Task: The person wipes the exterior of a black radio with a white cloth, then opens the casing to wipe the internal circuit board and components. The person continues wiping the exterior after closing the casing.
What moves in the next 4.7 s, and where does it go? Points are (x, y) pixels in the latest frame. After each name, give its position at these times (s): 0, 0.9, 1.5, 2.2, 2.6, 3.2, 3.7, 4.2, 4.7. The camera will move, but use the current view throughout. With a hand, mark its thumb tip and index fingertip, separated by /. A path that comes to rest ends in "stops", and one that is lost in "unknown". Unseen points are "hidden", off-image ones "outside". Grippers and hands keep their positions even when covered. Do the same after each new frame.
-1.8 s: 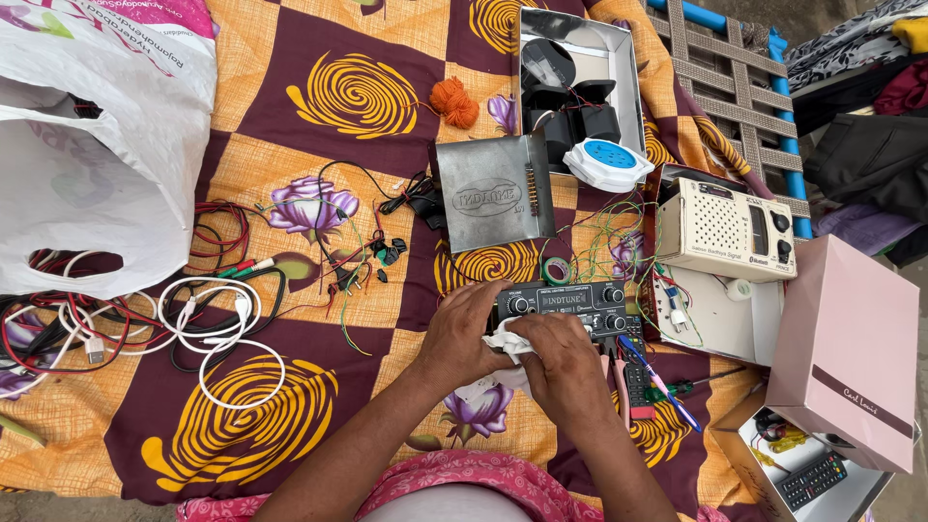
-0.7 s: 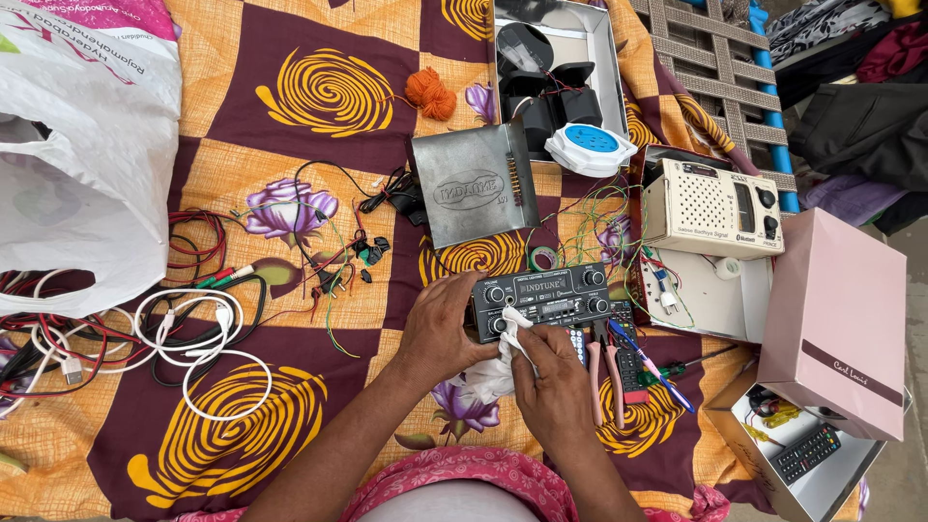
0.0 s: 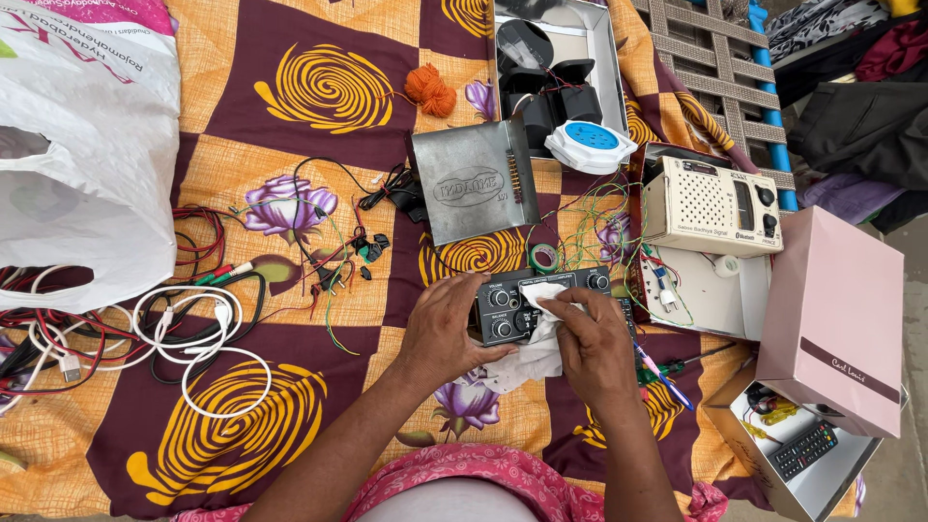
white cloth: (532, 345) (516, 346) (518, 330) (536, 349) (528, 352) stops
left hand: (513, 354)/(484, 274) (511, 354)/(481, 275) (509, 349)/(478, 272) (510, 346)/(472, 265) (507, 342)/(479, 265) (499, 340)/(478, 263) (515, 342)/(488, 259) stops
right hand: (564, 325)/(547, 303) (533, 330)/(515, 313) (527, 349)/(508, 317) (571, 344)/(560, 315) (573, 340)/(563, 317) (563, 341)/(552, 315) (553, 349)/(543, 320) (574, 337)/(571, 310) (564, 337)/(558, 301)

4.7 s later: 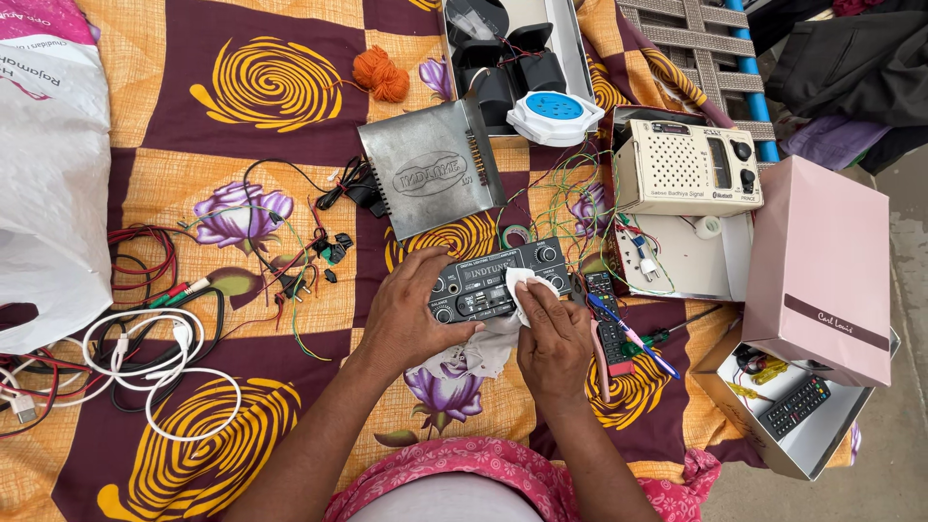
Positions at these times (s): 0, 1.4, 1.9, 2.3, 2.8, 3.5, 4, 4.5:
white cloth: (494, 334) (489, 300) (476, 304) (495, 285) (522, 271) (474, 360) (535, 329) (514, 324)
right hand: (532, 321)/(521, 284) (510, 313)/(493, 293) (498, 327)/(478, 298) (503, 320)/(495, 277) (501, 311)/(525, 267) (499, 297)/(525, 250) (584, 284)/(586, 261) (540, 271)/(551, 258)

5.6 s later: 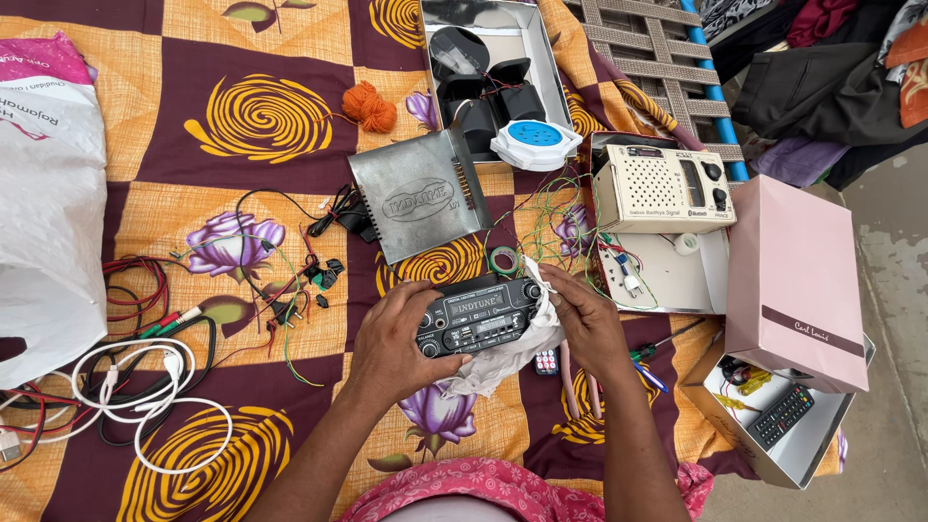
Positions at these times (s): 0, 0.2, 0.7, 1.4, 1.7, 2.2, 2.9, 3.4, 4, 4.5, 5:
black radio with knobs: (481, 316) (482, 316) (481, 318) (476, 294) (462, 293) (466, 296) stops
white cloth: (519, 348) (517, 351) (525, 337) (564, 337) (530, 331) (545, 327) (524, 341) (522, 339) (520, 335) (522, 336) (514, 346)
left hand: (462, 363)/(436, 295) (459, 362)/(438, 293) (463, 365)/(438, 291) (490, 333)/(492, 261) (484, 331)/(484, 256) (482, 334)/(483, 259) (481, 339)/(481, 261) (485, 340)/(485, 261) stops
right hand: (552, 298)/(542, 276) (555, 318)/(549, 304) (549, 281)/(534, 280) (628, 292)/(629, 288) (551, 297)/(557, 271) (577, 299)/(575, 276) (569, 296)/(550, 275) (569, 293)/(560, 274) (532, 286)/(540, 255) (562, 286)/(567, 266) (560, 308)/(541, 284)

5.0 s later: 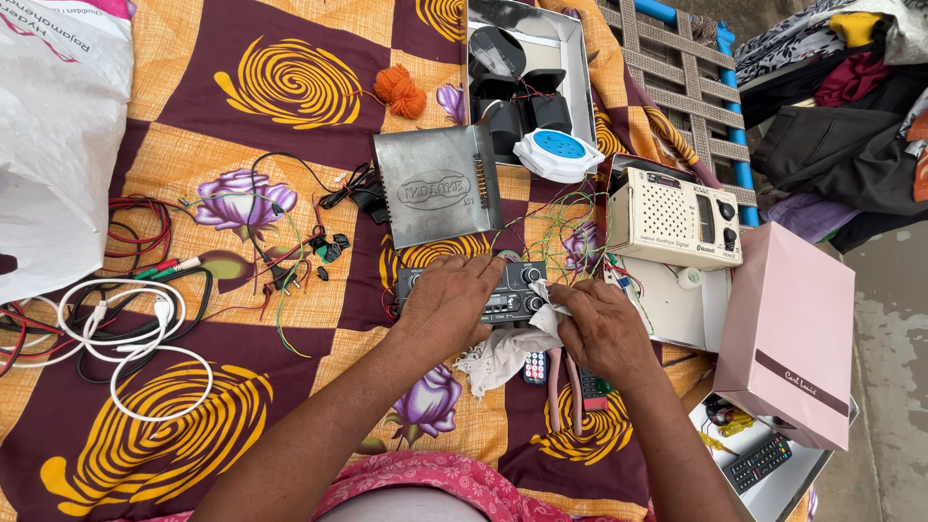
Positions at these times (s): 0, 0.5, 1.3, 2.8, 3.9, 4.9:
white cloth: (510, 348) (503, 350) (479, 369) (507, 352) (496, 357) (505, 354)
left hand: (485, 333)/(497, 259) (488, 336)/(501, 259) (490, 311)/(504, 262) (483, 345)/(499, 271) stops
right hand: (561, 317)/(547, 289) (543, 328)/(529, 289) (495, 321)/(509, 286) (553, 290)/(551, 269) (542, 326)/(546, 295) (520, 289)/(519, 278)

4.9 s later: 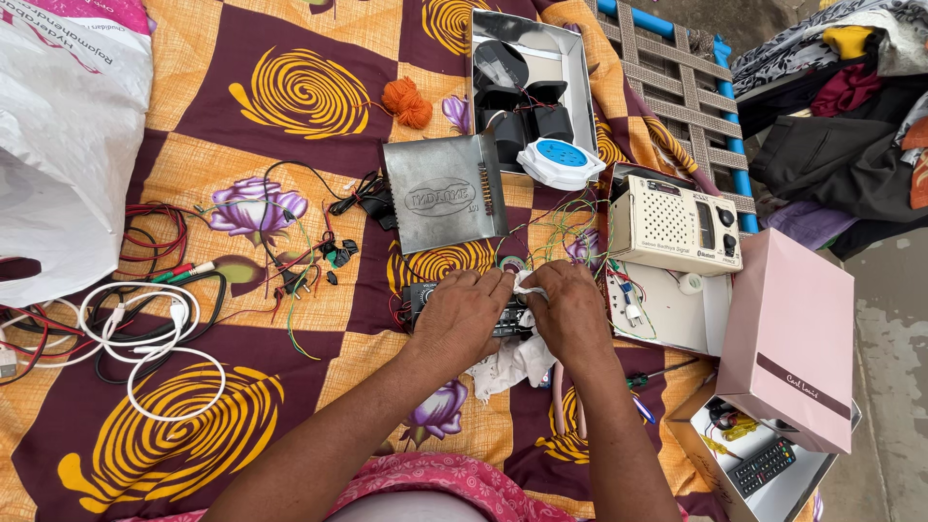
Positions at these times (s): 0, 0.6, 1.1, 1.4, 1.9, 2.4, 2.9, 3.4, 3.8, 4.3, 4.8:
white cloth: (515, 360) (520, 355) (495, 369) (494, 370) (525, 355) (521, 352) (528, 351) (500, 363) (500, 365) (509, 362) (515, 358)
right hand: (530, 296)/(528, 285) (555, 309)/(557, 298) (510, 326)/(525, 296) (520, 323)/(521, 296) (570, 282)/(562, 270) (552, 304)/(552, 287) (582, 308)/(581, 292) (527, 322)/(525, 294) (527, 327)/(526, 303) (551, 295)/(545, 277) (543, 307)/(551, 295)

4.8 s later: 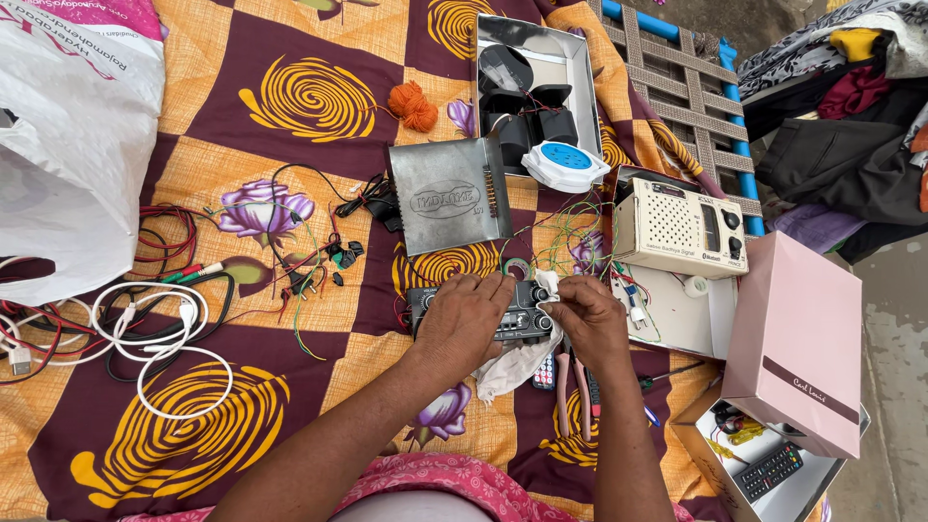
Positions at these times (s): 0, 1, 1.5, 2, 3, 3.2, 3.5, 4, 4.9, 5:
right hand: (547, 307)/(555, 295) (581, 303)/(581, 294) (552, 315)/(555, 303) (557, 328)/(546, 317) (570, 327)/(577, 313) (555, 327)/(554, 311) (557, 322)/(557, 307) (566, 340)/(566, 327) (564, 343)/(571, 341) (555, 343)/(562, 325)

